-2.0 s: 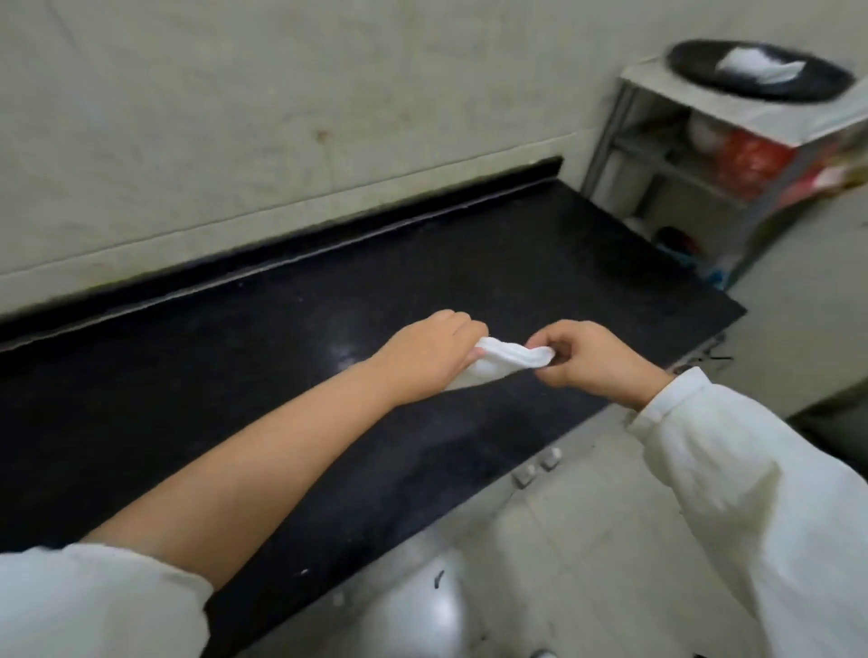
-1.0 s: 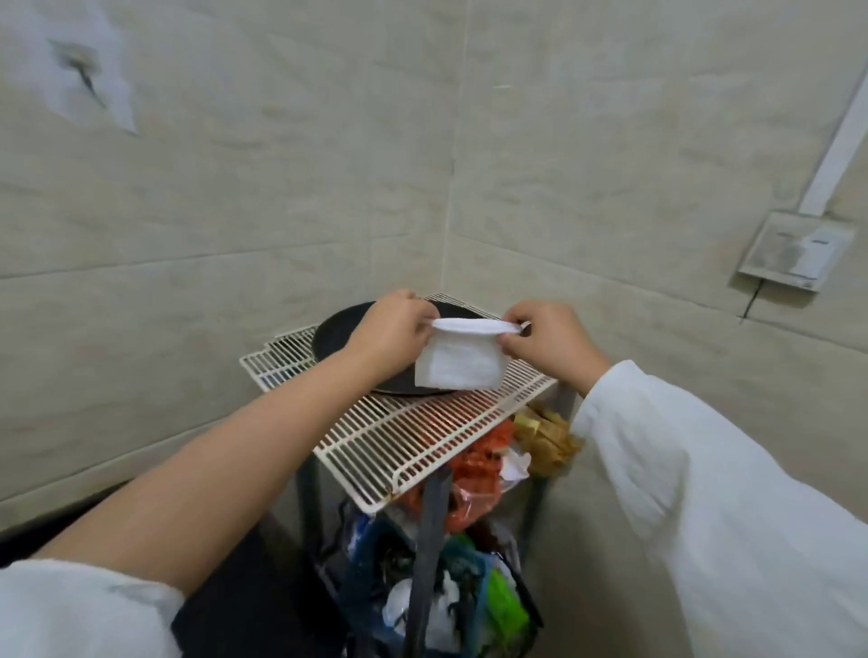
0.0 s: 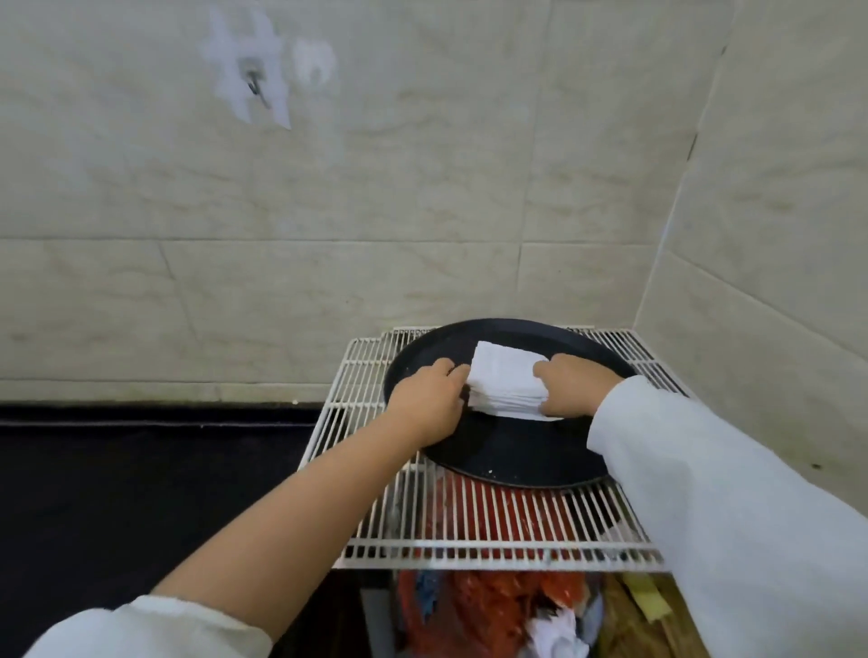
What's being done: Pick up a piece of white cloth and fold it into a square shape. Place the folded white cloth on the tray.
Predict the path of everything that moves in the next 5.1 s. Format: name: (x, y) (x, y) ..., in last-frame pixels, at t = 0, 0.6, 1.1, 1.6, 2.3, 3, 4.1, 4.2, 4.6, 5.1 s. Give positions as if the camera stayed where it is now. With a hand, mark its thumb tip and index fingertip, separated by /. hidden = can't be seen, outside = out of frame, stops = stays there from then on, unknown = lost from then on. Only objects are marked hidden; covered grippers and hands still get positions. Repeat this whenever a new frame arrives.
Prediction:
left hand: (460, 392)/(464, 358) outside unknown
right hand: (541, 399)/(539, 385) outside outside outside outside outside outside outside outside outside

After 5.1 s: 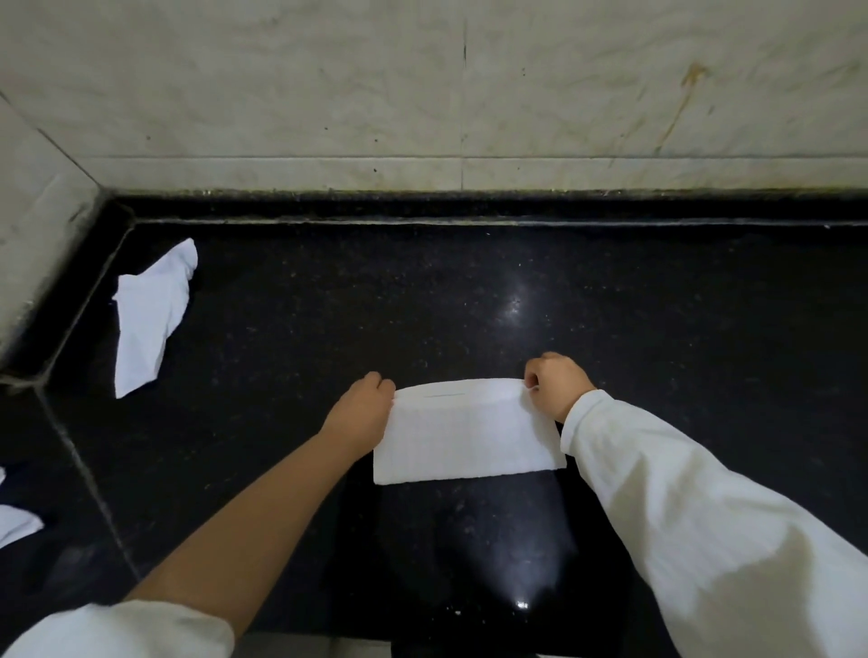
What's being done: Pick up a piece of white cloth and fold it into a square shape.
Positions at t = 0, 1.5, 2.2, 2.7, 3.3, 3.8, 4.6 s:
white cloth: (467, 431) (467, 406) (413, 404) (414, 405) (417, 406) (761, 443) hidden
left hand: (386, 398)/(390, 387) (412, 413)/(402, 368) (327, 410)/(324, 379) (322, 415)/(327, 384) (411, 461)/(395, 441) (721, 398)/(715, 386) unknown
right hand: (543, 382)/(532, 384) (540, 418)/(542, 419) (399, 415)/(398, 416) (379, 453)/(381, 411) (471, 489)/(462, 466) (859, 462)/(811, 425) unknown

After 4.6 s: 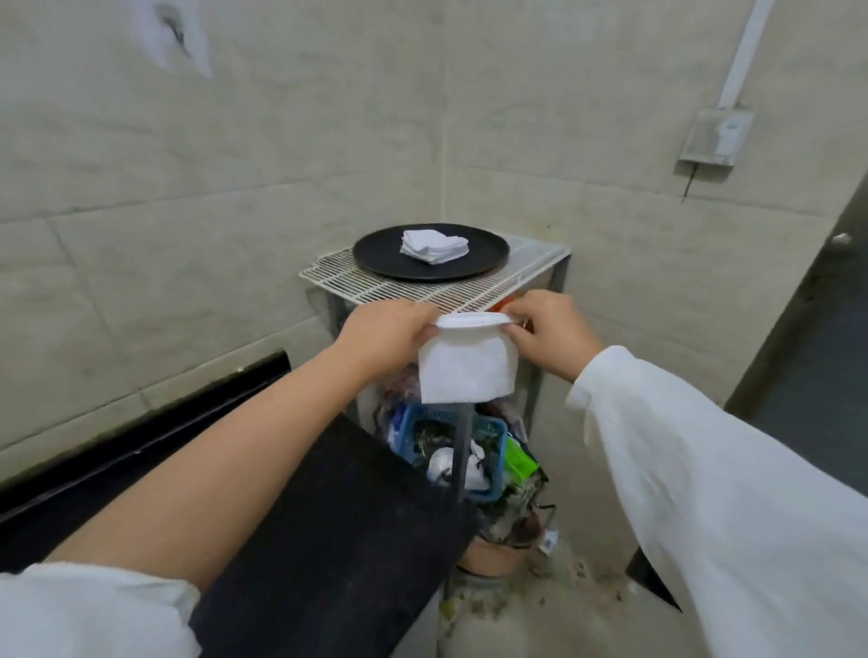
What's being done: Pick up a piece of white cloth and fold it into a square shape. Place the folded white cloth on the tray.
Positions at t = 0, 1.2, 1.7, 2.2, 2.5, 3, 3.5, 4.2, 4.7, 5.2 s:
white cloth: (468, 358) (440, 231) hidden hidden hidden hidden hidden hidden hidden hidden
left hand: (436, 322)/(422, 326) (440, 245)/(433, 237) (350, 276)/(329, 279) unknown
right hand: (505, 316)/(498, 318) (466, 245)/(461, 250) (398, 238)/(373, 235) unknown

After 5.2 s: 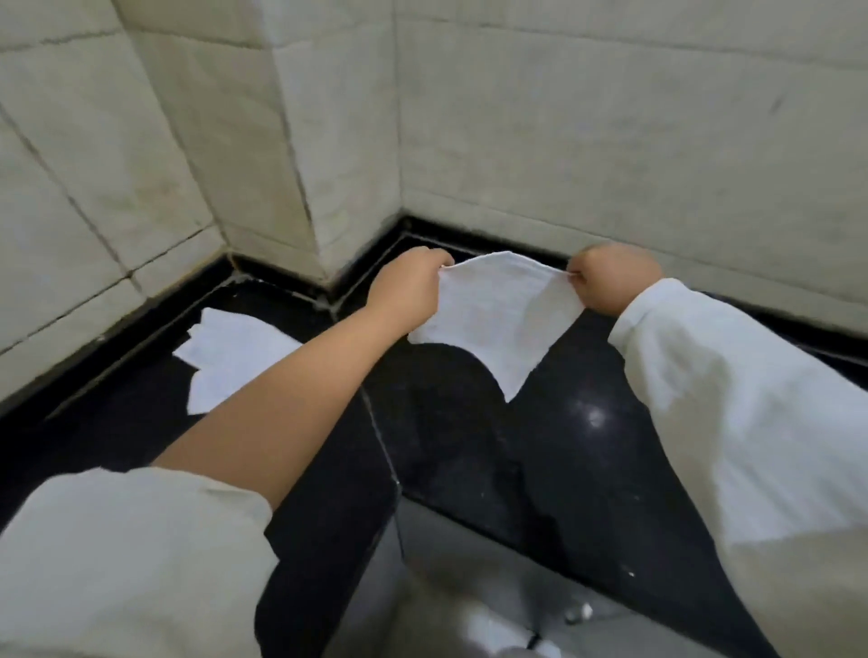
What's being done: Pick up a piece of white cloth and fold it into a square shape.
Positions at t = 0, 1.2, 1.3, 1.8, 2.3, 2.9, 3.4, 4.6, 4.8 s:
white cloth: (499, 315) (641, 438) (641, 439) (671, 382) (657, 426) (653, 434) (619, 393) (667, 428) (817, 490)
left hand: (435, 269)/(450, 261) (589, 381)/(584, 384) (589, 385)/(589, 380) (592, 347)/(600, 343) (596, 418)/(575, 420) (603, 415)/(599, 385) (569, 390)/(555, 373) (608, 445)/(616, 445) (773, 448)/(777, 450)
right hand: (582, 273)/(575, 281) (723, 429)/(710, 427) (721, 426)/(711, 427) (759, 390)/(744, 376) (727, 460)/(734, 460) (732, 474)/(736, 481) (609, 403)/(606, 411) (703, 436)/(692, 435) outside/(863, 481)

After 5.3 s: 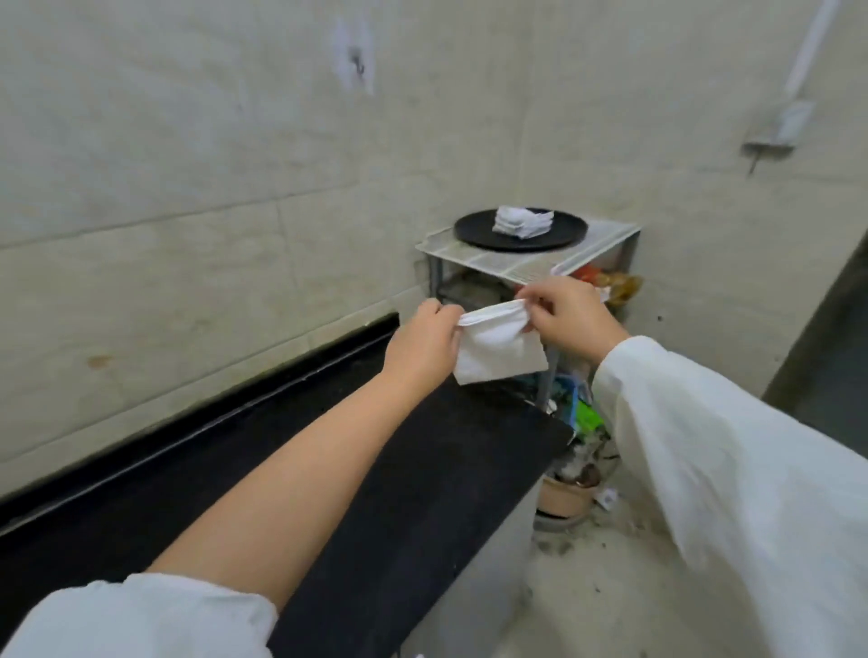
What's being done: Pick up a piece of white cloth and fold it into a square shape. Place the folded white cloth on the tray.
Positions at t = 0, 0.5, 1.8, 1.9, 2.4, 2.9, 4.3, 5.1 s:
white cloth: (496, 342) (581, 211) (534, 207) (535, 206) hidden hidden hidden hidden
left hand: (452, 321)/(454, 314) (554, 197)/(554, 196) (530, 216)/(517, 214) (532, 216)/(518, 206) (464, 202)/(438, 197) outside unknown
right hand: (528, 300)/(510, 301) (612, 190)/(602, 187) (551, 214)/(554, 214) (553, 219)/(554, 219) (503, 169)/(480, 152) (176, 464)/(73, 445) unknown

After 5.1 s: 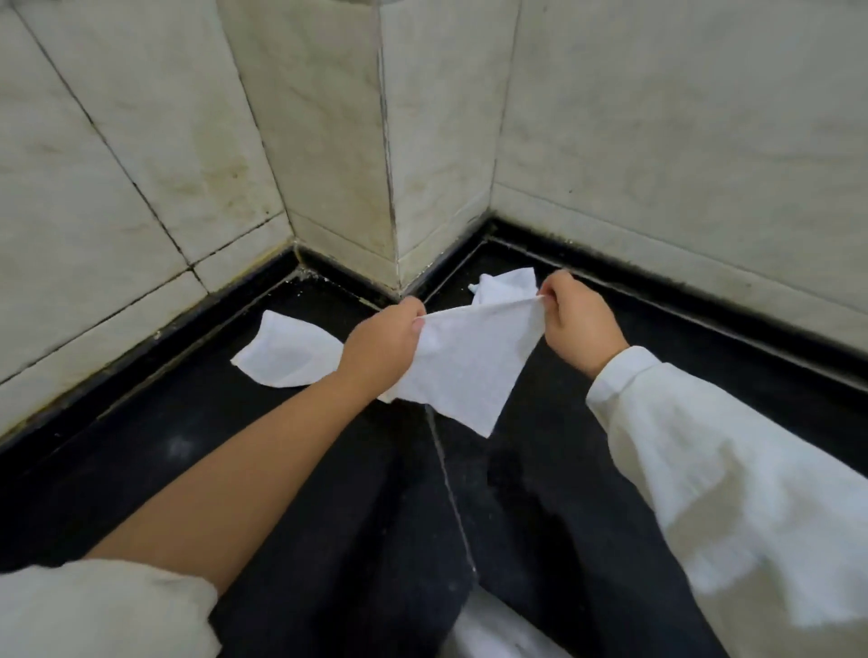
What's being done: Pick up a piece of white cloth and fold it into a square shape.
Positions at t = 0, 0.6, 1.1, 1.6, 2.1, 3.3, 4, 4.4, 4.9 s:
white cloth: (468, 360) (866, 446) (764, 561) (743, 544) (748, 541) (782, 531) (739, 504) (721, 487) (717, 493)
left hand: (418, 315)/(416, 320) (766, 430)/(755, 432) (693, 494)/(685, 498) (678, 464)/(668, 455) (693, 466)/(682, 457) (720, 490)/(715, 449) (684, 482)/(670, 430) (602, 462)/(591, 421) (672, 527)/(666, 521)
right hand: (542, 297)/(541, 297) outside outside/(859, 571) (857, 543)/(838, 541) (862, 548)/(840, 544) (865, 596)/outside (829, 516)/(819, 504) (683, 499)/(682, 486) (735, 563)/(713, 522)

